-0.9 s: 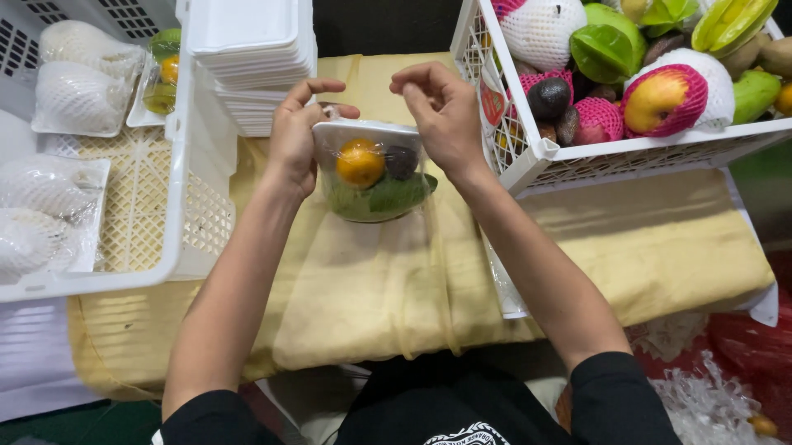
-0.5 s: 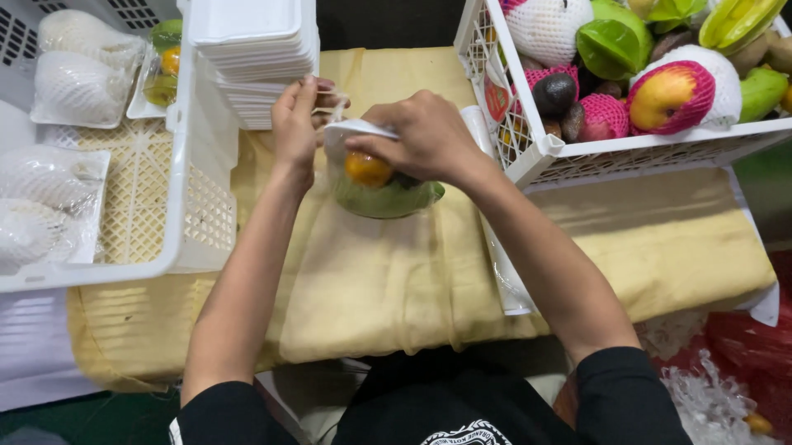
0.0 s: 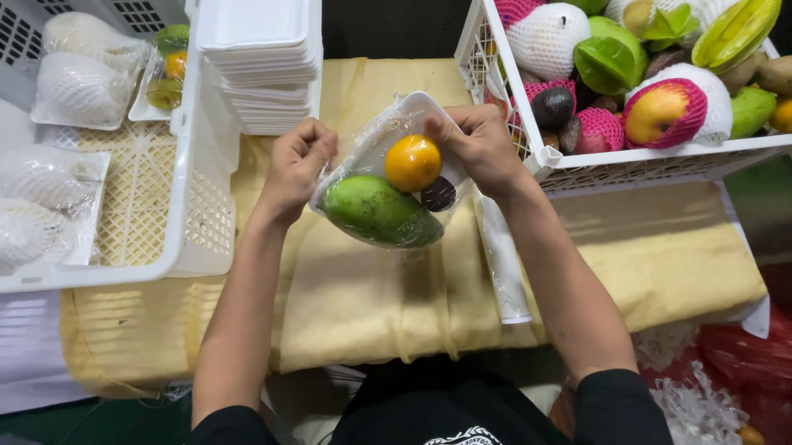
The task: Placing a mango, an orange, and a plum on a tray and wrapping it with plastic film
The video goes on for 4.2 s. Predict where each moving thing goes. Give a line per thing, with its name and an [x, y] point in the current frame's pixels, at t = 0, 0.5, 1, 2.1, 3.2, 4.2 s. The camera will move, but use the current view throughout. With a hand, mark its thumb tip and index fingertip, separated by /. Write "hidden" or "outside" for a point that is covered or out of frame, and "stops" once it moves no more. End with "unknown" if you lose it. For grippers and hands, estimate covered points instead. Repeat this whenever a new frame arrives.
plastic-wrapped white tray with mango, orange and plum: [391, 177] [369, 164] [392, 124] [405, 171] [411, 174] [404, 177]
left hand: [338, 134]/[337, 153] [349, 142]/[384, 129] [364, 182]/[344, 181] [362, 147]/[330, 145] [342, 145]/[342, 160] [340, 127]/[335, 136]
right hand: [428, 116]/[436, 148] [445, 91]/[440, 127] [472, 105]/[455, 112] [441, 112]/[448, 88] [448, 127]/[468, 90] [435, 130]/[465, 93]

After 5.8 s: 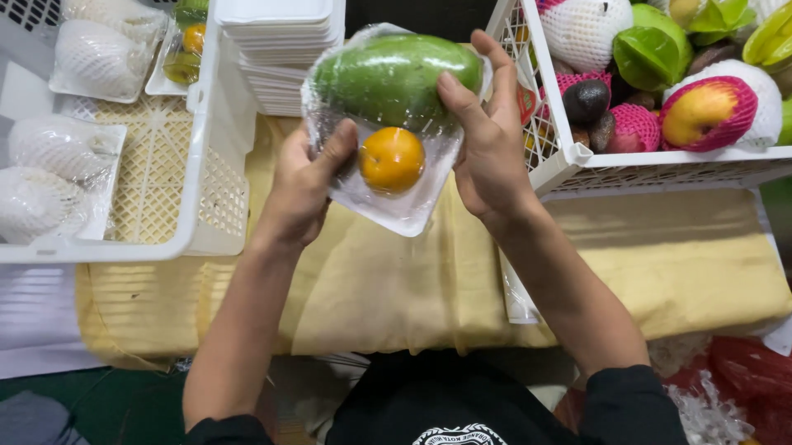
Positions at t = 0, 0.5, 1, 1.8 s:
plastic-wrapped white tray with mango, orange and plum: [392, 124] [111, 84] [137, 146] [155, 189]
left hand: [349, 131]/[351, 118] outside unknown
right hand: [451, 78]/[473, 39] [274, 10]/outside [538, 89]/[559, 20] [650, 80]/[651, 47]

